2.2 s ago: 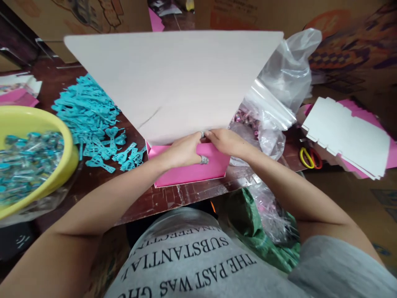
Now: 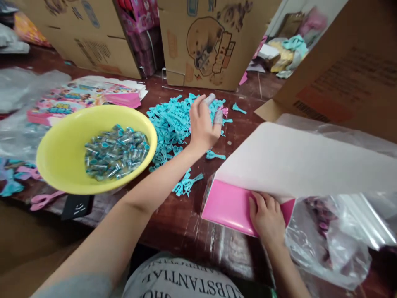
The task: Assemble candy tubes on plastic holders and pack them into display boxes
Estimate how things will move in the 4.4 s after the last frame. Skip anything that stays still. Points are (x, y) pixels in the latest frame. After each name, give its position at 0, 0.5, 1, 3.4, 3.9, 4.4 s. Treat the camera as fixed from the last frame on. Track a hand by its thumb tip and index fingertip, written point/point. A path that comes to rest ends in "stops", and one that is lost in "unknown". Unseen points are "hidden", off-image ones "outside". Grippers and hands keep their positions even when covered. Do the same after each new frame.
pink display box with white lid: (261, 186) (253, 195) (246, 204) (254, 176) stops
blue plastic holder: hidden hidden hidden hidden (134, 198) (129, 211)
left hand: (217, 118)/(214, 103) (235, 108)/(228, 94) unknown

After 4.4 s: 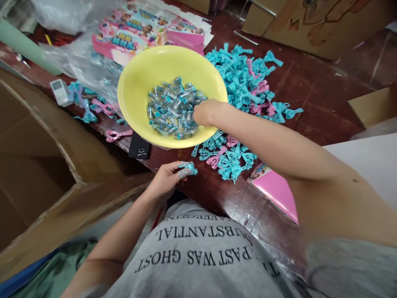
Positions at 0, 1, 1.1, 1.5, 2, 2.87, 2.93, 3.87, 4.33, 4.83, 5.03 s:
pink display box with white lid: (347, 170) (347, 170) (347, 170) (347, 170) (347, 170) (347, 170) (347, 170) (327, 185) (324, 171) (326, 175) (326, 175)
blue plastic holder: (189, 169) (193, 167) (194, 167) (188, 168) (202, 168) (247, 183) (252, 189) (276, 166) (287, 156) stops
clear candy tube with blue cap: hidden (203, 164) (203, 163) (195, 159) (211, 160) (263, 180) (269, 191) (284, 163) (291, 151) (295, 152) (297, 152)
clear candy tube with blue cap: hidden hidden hidden hidden (218, 174) (270, 197) (271, 205) hidden hidden hidden (302, 157)
left hand: (194, 169)/(194, 168) (193, 168)/(199, 169) (190, 168)/(198, 165) (194, 174)/(194, 166) (213, 178)/(205, 172) (257, 196)/(251, 188) (261, 199)/(254, 192) (277, 194)/(294, 195) (277, 195)/(294, 193) (241, 162)/(242, 150) (239, 153)/(240, 141)
right hand: (187, 112)/(193, 115) (203, 167)/(196, 164) (199, 163)/(203, 167) (191, 131)/(194, 129) (227, 175)/(219, 169) (283, 207)/(272, 199) (291, 209)/(277, 204) unknown

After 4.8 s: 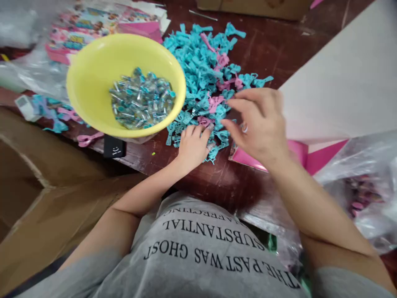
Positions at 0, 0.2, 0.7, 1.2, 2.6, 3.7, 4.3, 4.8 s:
blue plastic holder: hidden hidden hidden (171, 154) (184, 153) (258, 135) (256, 129) hidden
clear candy tube with blue cap: hidden hidden hidden (169, 146) (188, 140) (269, 132) (262, 124) hidden
clear candy tube with blue cap: hidden hidden hidden hidden (197, 151) (276, 136) hidden hidden
left hand: (213, 142)/(213, 130) (213, 135)/(212, 122) (196, 141)/(198, 138) (161, 156)/(161, 163) (191, 158)/(191, 155) (241, 163)/(249, 162) (221, 154)/(222, 141) (193, 153)/(196, 152)
right hand: (223, 126)/(221, 102) (154, 105)/(155, 102) (153, 99)/(153, 100) (170, 150)/(163, 150) (196, 156)/(190, 151) (259, 139)/(263, 137) (258, 132)/(260, 131) (197, 116)/(197, 110)

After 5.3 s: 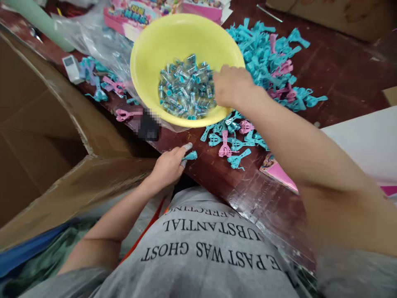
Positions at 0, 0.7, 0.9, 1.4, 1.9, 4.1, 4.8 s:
blue plastic holder: (190, 156) (204, 152) (202, 149) (189, 146) (215, 154) (309, 151) hidden
clear candy tube with blue cap: hidden (212, 146) (209, 146) (193, 135) (223, 145) (321, 141) hidden
left hand: (182, 161)/(189, 152) (205, 153)/(204, 160) (196, 151)/(204, 148) (198, 151)/(194, 147) (226, 166)/(217, 162) (306, 113)/(319, 115) (255, 181)/(259, 181)

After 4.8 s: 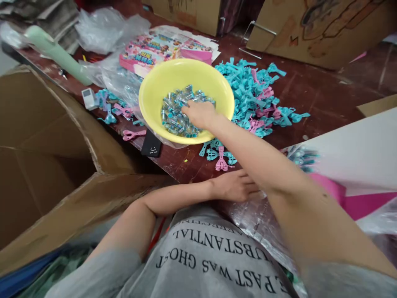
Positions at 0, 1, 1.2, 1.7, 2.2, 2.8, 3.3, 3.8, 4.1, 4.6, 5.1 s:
blue plastic holder: hidden (208, 159) (204, 157) (220, 168) (229, 171) (250, 176) (253, 180) (269, 191) (304, 183) (293, 175) (292, 170)
clear candy tube with blue cap: hidden hidden (220, 134) (224, 167) (237, 173) (258, 166) (264, 174) (285, 192) (327, 189) (300, 176) hidden
clear candy tube with blue cap: hidden hidden hidden hidden hidden (270, 180) (269, 188) (286, 199) (333, 197) (309, 182) hidden
left hand: (253, 192)/(257, 193) (201, 162)/(210, 156) (203, 162)/(206, 156) (216, 168)/(217, 176) (223, 171)/(229, 171) (266, 186)/(256, 180) (262, 192)/(260, 185) (275, 199)/(275, 190) (275, 191)/(277, 164) (254, 174)/(257, 161) (215, 153)/(221, 145)
right hand: (191, 114)/(185, 114) (189, 117)/(182, 110) (216, 137)/(203, 131) (234, 168)/(223, 169) (242, 174)/(244, 180) (266, 181)/(276, 177) (274, 190)/(266, 186) (294, 207)/(286, 197) (314, 193)/(306, 186) (300, 181)/(300, 179) (288, 171)/(285, 152)

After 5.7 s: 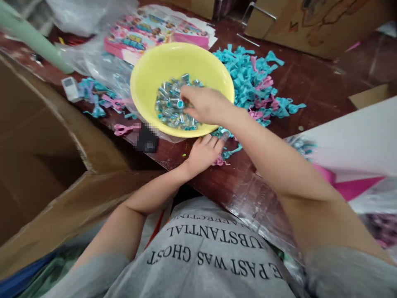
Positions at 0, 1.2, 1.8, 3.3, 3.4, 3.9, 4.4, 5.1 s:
blue plastic holder: hidden (237, 155) (224, 155) (236, 163) (239, 167) (270, 189) (290, 177) (303, 176)
clear candy tube with blue cap: (182, 103) (262, 151) (231, 153) (248, 156) (251, 162) (287, 189) (304, 177) (297, 171)
clear candy tube with blue cap: hidden hidden hidden (252, 171) (254, 173) (288, 200) (308, 183) (308, 176)
left hand: (219, 146)/(221, 143) (233, 159)/(236, 159) (215, 158)/(225, 155) (249, 172)/(242, 165) (248, 174)/(245, 166) (276, 199)/(272, 189) (274, 178)/(280, 150) (286, 166)/(285, 139)
right hand: (185, 110)/(181, 104) (259, 154)/(252, 147) (228, 151)/(231, 164) (257, 172)/(247, 165) (263, 171)/(254, 179) (299, 202)/(284, 191) (298, 182)/(298, 178) (308, 177)/(308, 163)

